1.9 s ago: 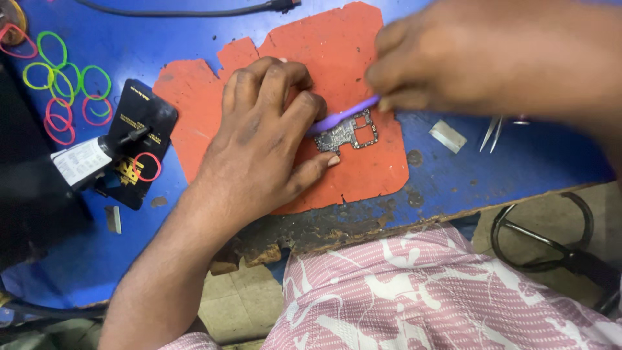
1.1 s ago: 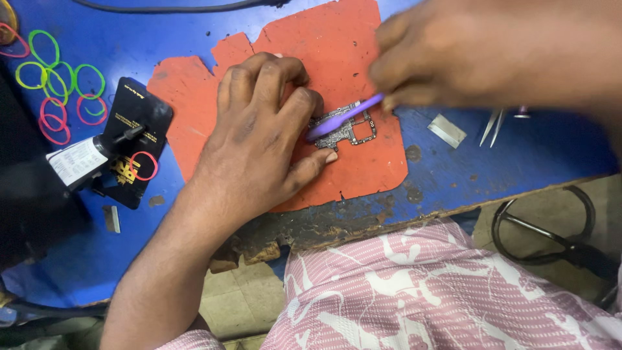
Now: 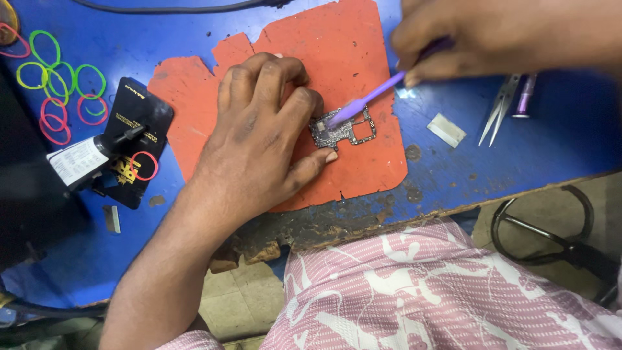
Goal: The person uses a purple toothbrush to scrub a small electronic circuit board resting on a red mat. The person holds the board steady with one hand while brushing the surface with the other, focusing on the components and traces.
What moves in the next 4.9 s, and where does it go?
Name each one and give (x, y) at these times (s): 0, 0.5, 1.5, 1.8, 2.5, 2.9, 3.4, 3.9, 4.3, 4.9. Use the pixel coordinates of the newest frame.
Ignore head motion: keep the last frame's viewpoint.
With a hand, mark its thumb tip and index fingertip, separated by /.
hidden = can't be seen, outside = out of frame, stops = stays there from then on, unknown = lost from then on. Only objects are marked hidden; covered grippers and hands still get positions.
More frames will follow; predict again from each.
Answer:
purple toothbrush: (398, 79) (371, 102) (208, 146) (262, 119) (272, 112) (262, 106) (266, 113) (282, 118) (262, 106) (259, 106)
left hand: (327, 160)/(310, 109) (328, 157)/(310, 111) (257, 149)/(267, 134) (257, 127)/(260, 125) (262, 122)/(271, 120) (257, 116)/(261, 113) (261, 119)/(267, 116) (278, 129)/(282, 125) (260, 118)/(263, 113) (260, 118)/(263, 113)
right hand: (405, 89)/(398, 74) (398, 110)/(392, 92) (360, 39)/(356, 21) (364, 46)/(361, 32) (372, 113)/(349, 105) (376, 114)/(347, 104) stops

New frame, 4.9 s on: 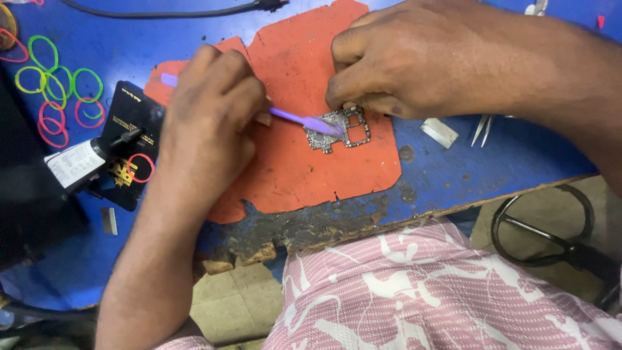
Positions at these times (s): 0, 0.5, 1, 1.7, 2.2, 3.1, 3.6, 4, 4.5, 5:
purple toothbrush: (253, 106) (268, 115) (270, 109) (254, 99) (262, 102) (254, 100) (277, 118) (265, 109) (281, 126) (267, 116)
left hand: (254, 118)/(256, 112) (263, 125)/(272, 120) (271, 117)/(268, 116) (258, 110)/(259, 109) (264, 113)/(263, 111) (253, 115)/(254, 110) (275, 135)/(279, 126) (268, 122)/(270, 113) (284, 138)/(288, 131) (263, 137)/(270, 121)
right hand: (370, 111)/(341, 103) (370, 113)/(345, 105) (373, 110)/(342, 102) (369, 110)/(339, 102) (365, 109)/(340, 102) (362, 114)/(341, 104) (375, 154)/(311, 116) (375, 158)/(319, 119) (382, 154)/(316, 112) (378, 166)/(319, 114)

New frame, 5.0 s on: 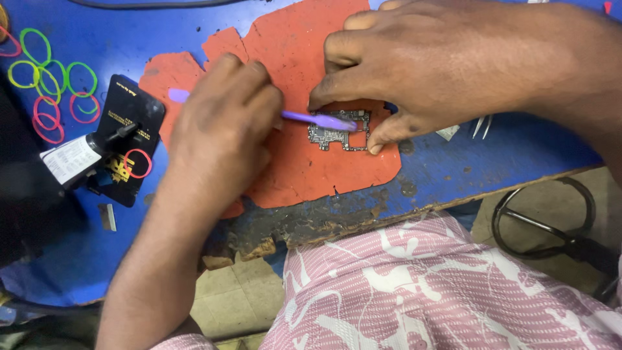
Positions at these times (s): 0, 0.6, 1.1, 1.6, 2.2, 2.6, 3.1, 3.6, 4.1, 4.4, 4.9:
purple toothbrush: (263, 111) (259, 108) (267, 108) (279, 117) (281, 117) (274, 116) (217, 94) (210, 79) (263, 112) (264, 106) (260, 110)
small circuit board: (339, 129) (339, 128) (338, 127) (337, 128) (330, 123) (321, 121) (306, 130) (331, 109) (334, 113) stops
left hand: (259, 133)/(266, 116) (259, 124)/(263, 113) (267, 124)/(266, 115) (278, 130)/(284, 117) (285, 125)/(287, 118) (273, 130)/(279, 120) (205, 99)/(197, 97) (193, 93)/(193, 87) (254, 136)/(265, 124) (267, 121)/(271, 110) (258, 126)/(266, 116)
right hand: (377, 160)/(317, 109) (379, 157)/(325, 103) (377, 156)/(331, 105) (382, 154)/(317, 104) (380, 152)/(332, 100) (383, 154)/(328, 99) (348, 132)/(332, 98) (364, 119)/(326, 80) (363, 104)/(333, 88) (363, 106)/(327, 88) (358, 118)/(331, 95)

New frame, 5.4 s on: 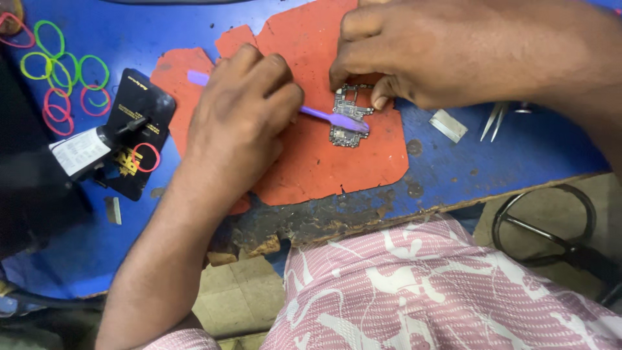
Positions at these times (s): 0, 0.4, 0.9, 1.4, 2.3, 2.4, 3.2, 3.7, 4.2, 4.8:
purple toothbrush: (280, 103) (265, 90) (287, 104) (287, 106) (282, 110) (284, 109) (287, 116) (283, 111) (274, 101) (274, 101)
left hand: (278, 120)/(286, 108) (266, 109)/(270, 101) (285, 114)/(288, 106) (295, 116)/(296, 108) (285, 123)/(293, 111) (285, 124)/(291, 114) (293, 131)/(294, 123) (287, 124)/(295, 115) (272, 115)/(278, 105) (278, 113)/(282, 105)
right hand: (372, 109)/(361, 89) (377, 101)/(347, 90) (380, 96)/(357, 90) (375, 101)/(351, 93) (384, 102)/(355, 91) (379, 106)/(355, 93) (378, 99)/(347, 90) (382, 100)/(354, 94) (391, 99)/(357, 101) (379, 105)/(361, 93)

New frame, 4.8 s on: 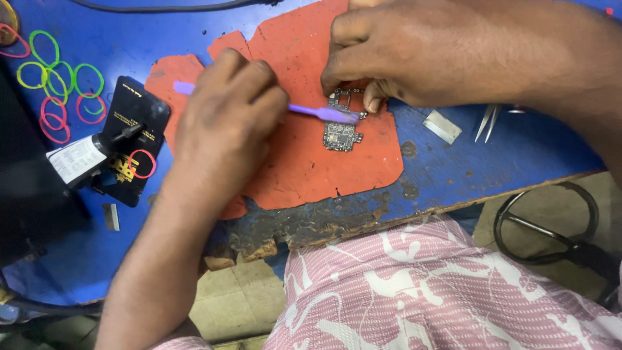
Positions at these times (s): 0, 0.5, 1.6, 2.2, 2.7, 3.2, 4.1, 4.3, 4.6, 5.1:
purple toothbrush: (267, 103) (260, 98) (282, 115) (286, 112) (259, 100) (272, 106) (283, 115) (274, 109) (270, 110) (269, 106)
left hand: (272, 115)/(275, 107) (257, 121)/(264, 107) (286, 131)/(290, 122) (293, 122)/(291, 119) (255, 128)/(262, 106) (274, 118)/(279, 106) (285, 128)/(293, 119) (277, 125)/(282, 113) (272, 124)/(276, 114) (268, 124)/(273, 113)
right hand: (372, 105)/(354, 93) (379, 98)/(350, 93) (365, 105)/(348, 90) (370, 101)/(350, 96) (372, 103)/(356, 93) (376, 105)/(347, 97) (372, 113)/(342, 96) (382, 102)/(346, 94) (377, 107)/(346, 97) (388, 94)/(350, 97)

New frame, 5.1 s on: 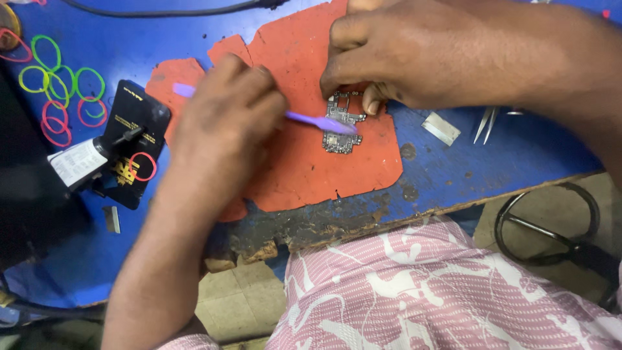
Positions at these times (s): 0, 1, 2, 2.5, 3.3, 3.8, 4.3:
purple toothbrush: (266, 110) (257, 110) (262, 111) (280, 124) (258, 113) (281, 127) (263, 113)
left hand: (266, 128)/(271, 116) (254, 129)/(261, 115) (258, 130)/(267, 117) (279, 139)/(283, 132) (253, 133)/(262, 119) (285, 139)/(285, 134) (261, 129)/(268, 118)
right hand: (383, 97)/(346, 101) (380, 100)/(347, 104) (384, 97)/(351, 103) (374, 104)/(348, 98) (369, 113)/(356, 103) stops

